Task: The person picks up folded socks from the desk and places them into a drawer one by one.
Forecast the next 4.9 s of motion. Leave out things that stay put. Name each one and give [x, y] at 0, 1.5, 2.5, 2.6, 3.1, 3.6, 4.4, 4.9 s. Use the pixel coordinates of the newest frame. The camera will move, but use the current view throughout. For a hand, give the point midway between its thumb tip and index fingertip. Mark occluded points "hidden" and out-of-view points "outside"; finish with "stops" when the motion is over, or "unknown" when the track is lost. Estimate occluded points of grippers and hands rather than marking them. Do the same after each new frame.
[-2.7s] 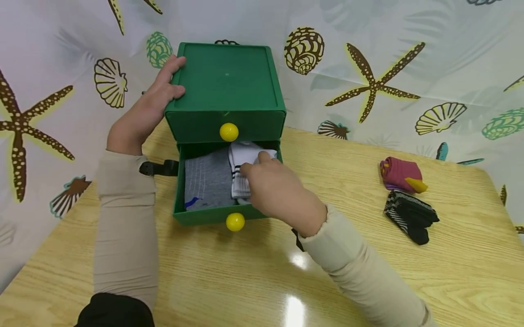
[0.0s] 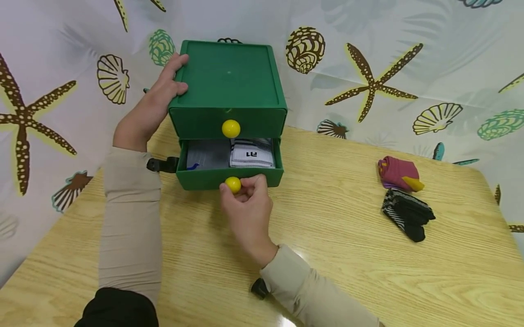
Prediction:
green drawer with yellow knob: [231, 171] [230, 151] stops
right hand: [220, 183] [219, 156] [218, 154] [218, 154] [218, 154] [218, 154] [218, 151] [240, 159]

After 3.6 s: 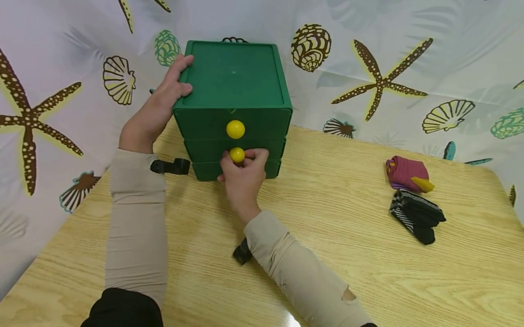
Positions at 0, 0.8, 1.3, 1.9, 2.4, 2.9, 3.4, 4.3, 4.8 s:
green drawer with yellow knob: [218, 173] [218, 173] [218, 173] [218, 173] [218, 173] [218, 173] [239, 167] [238, 170] [239, 179]
right hand: [223, 154] [223, 151] [245, 159] [372, 186] [267, 179] [226, 174] [226, 169] [226, 171] [228, 182]

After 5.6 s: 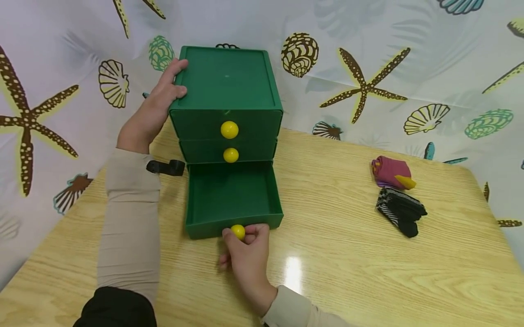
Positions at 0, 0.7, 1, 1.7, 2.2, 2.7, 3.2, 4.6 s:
black patterned folded socks: [401, 210] [401, 210] [399, 213] [396, 217] [381, 209] [357, 192] [271, 188] [224, 206]
right hand: [224, 221] [265, 237] [354, 193] [371, 201] [357, 192] [338, 176] [263, 172] [214, 185]

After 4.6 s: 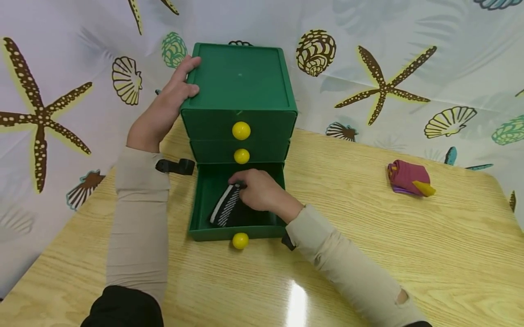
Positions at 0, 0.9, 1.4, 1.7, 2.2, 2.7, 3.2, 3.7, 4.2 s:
black patterned folded socks: [232, 207] [217, 208] [218, 208] stops
maroon and yellow folded socks: [410, 178] [410, 178] [410, 178] [410, 178] [410, 178] [408, 178] [401, 177] [368, 182] [309, 188]
right hand: [224, 186] [218, 192] [221, 194] [223, 186] [307, 165] [387, 171] [376, 175] [345, 173] [300, 173]

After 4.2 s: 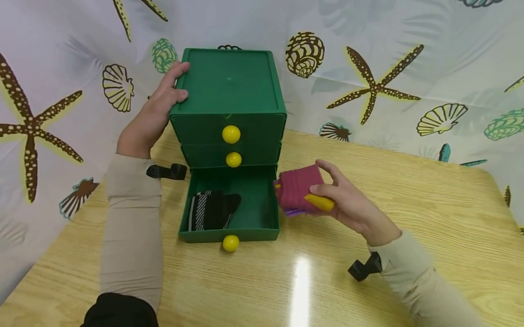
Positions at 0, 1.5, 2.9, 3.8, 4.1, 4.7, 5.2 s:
maroon and yellow folded socks: [301, 190] [258, 192] [241, 215] [239, 207] [246, 180] stops
right hand: [293, 174] [231, 201] [234, 197] [233, 187] [234, 217] [227, 231] [228, 218]

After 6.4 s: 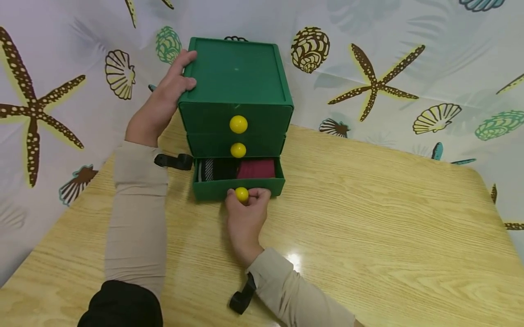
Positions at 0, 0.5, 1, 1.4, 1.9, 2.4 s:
green drawer with yellow knob: [239, 182] [239, 180] [237, 178] [237, 173] [237, 167] hidden
right hand: [228, 188] [227, 185] [226, 183] [225, 176] [225, 169] unknown

